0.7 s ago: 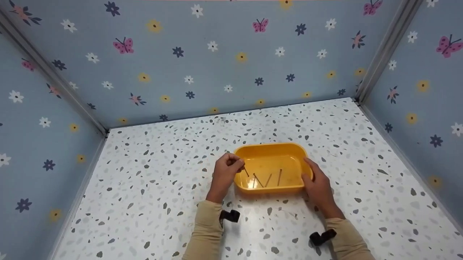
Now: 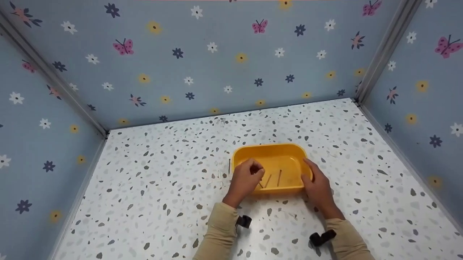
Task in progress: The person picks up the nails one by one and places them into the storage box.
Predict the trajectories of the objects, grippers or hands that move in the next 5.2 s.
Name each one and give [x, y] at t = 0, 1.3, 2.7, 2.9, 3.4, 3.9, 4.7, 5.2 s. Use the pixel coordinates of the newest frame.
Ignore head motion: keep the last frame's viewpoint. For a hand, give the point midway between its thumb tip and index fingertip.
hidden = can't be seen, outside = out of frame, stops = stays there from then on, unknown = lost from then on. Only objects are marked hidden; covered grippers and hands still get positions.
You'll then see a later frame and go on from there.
left hand: [258, 166] [274, 172] [225, 160] [225, 165] [225, 169] stops

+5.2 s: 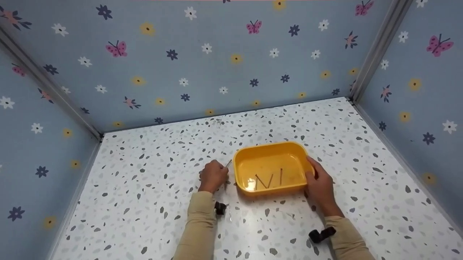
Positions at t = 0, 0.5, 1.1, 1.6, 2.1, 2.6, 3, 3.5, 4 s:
thin metal nail: [228, 164] [225, 162] [224, 159] [222, 161] [222, 162] [225, 159] [231, 155] [251, 165] [251, 176]
left hand: [221, 170] [219, 162] [218, 165] [218, 165] [218, 165] [221, 163] [227, 159] [242, 167] [246, 171]

